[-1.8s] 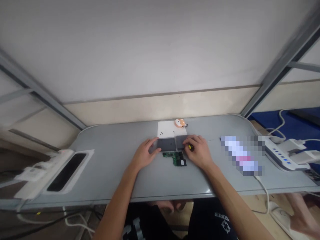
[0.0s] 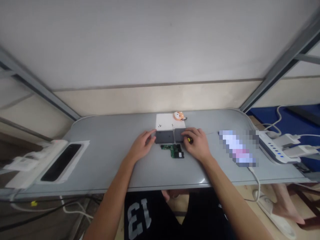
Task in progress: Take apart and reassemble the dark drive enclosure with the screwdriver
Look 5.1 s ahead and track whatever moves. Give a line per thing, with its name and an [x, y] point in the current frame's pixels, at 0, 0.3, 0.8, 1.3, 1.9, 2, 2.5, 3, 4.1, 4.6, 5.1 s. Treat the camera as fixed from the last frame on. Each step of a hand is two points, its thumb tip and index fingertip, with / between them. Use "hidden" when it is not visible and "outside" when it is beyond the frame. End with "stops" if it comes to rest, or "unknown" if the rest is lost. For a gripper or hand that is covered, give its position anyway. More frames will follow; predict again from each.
black and yellow screwdriver: [190, 140] [190, 140] [189, 140] [190, 139] [190, 140] [190, 139] [184, 155] [181, 146] [174, 139] [174, 139] [196, 114]
green circuit board: [174, 151] [174, 151] [174, 151] [174, 151] [174, 151] [174, 151] [173, 151] [170, 139] [166, 136] [166, 136] [168, 136]
right hand: [186, 138]/[182, 135] [186, 138]/[181, 136] [186, 138]/[181, 136] [186, 137]/[182, 136] [186, 138]/[182, 136] [186, 138]/[182, 136] [176, 159]/[174, 145] [173, 148]/[174, 144] [168, 143]/[170, 139] [169, 145]/[169, 139] [212, 102]/[198, 105]

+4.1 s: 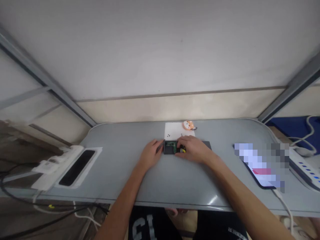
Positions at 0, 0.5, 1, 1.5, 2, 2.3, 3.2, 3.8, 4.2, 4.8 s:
black and yellow screwdriver: [183, 150] [184, 150] [208, 125] [198, 131] [196, 132] [196, 132] [197, 131] [197, 133] [195, 134] [195, 131]
left hand: [162, 146]/[165, 141] [163, 146]/[166, 141] [169, 145]/[170, 136] [180, 155]/[183, 136] [181, 154]/[184, 139] [181, 154]/[184, 140] [181, 154]/[184, 141] [176, 142]/[177, 137] [175, 140]/[176, 142] [176, 143]/[178, 144]
right hand: [177, 154]/[179, 150] [178, 156]/[179, 149] [227, 114]/[211, 116] [203, 120]/[195, 131] [203, 120]/[195, 131] [202, 121]/[194, 131] [206, 119]/[197, 131] [207, 119]/[196, 131] [204, 120]/[194, 133] [201, 120]/[198, 127]

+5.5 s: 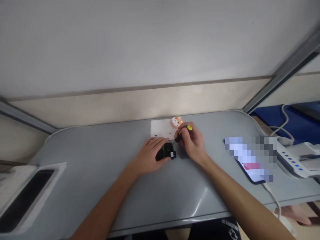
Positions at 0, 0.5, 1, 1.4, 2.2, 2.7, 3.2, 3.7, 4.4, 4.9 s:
black and yellow screwdriver: [180, 137] [179, 139] [178, 139] [178, 140] [178, 139] [176, 130] [183, 132] [179, 130] [179, 132] [179, 133]
left hand: [169, 157]/[170, 140] [169, 158]/[172, 144] [169, 158]/[170, 148] [170, 159]/[170, 150] [170, 159]/[169, 154] stops
right hand: [182, 129]/[179, 129] [180, 130]/[178, 130] [179, 132]/[177, 132] [180, 134]/[178, 133] [179, 131]/[179, 135] [167, 124]/[171, 126] [179, 122]/[182, 128] [185, 117]/[176, 126] [180, 122]/[181, 128] [180, 121]/[182, 127]

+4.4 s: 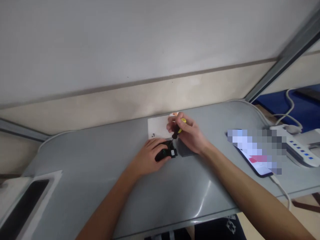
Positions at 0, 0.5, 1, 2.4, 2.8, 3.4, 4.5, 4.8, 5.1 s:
right hand: [178, 119]/[179, 126] [177, 119]/[180, 125] [175, 122]/[178, 127] [181, 114]/[176, 122] [186, 109]/[175, 119] [181, 113]/[173, 120] [179, 116]/[177, 123] [184, 111]/[176, 121] [178, 117]/[181, 125]

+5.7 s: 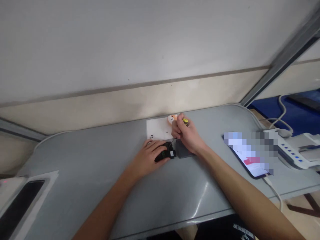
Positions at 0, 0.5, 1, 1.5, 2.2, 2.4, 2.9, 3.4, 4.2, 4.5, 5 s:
right hand: [178, 115]/[179, 124] [180, 114]/[179, 125] [182, 112]/[177, 123] [183, 112]/[174, 119] [177, 117]/[178, 125] [173, 120]/[172, 120] [173, 118]/[173, 121] [171, 121]/[172, 119] [180, 114]/[174, 122] [178, 116]/[177, 123] [181, 113]/[173, 120]

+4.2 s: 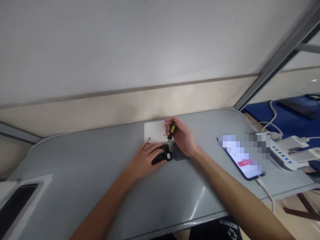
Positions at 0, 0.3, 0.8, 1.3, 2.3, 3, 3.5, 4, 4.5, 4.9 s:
black and yellow screwdriver: [171, 131] [177, 129] [174, 130] [171, 133] hidden [173, 129] [166, 133] [164, 137] stops
left hand: [165, 160]/[165, 154] [165, 160]/[165, 154] [165, 160]/[165, 154] [164, 160]/[165, 154] [159, 152]/[161, 148] [153, 145]/[154, 145] [152, 148]/[155, 146] [145, 150]/[153, 149] [149, 150]/[154, 150] [150, 150]/[155, 151]

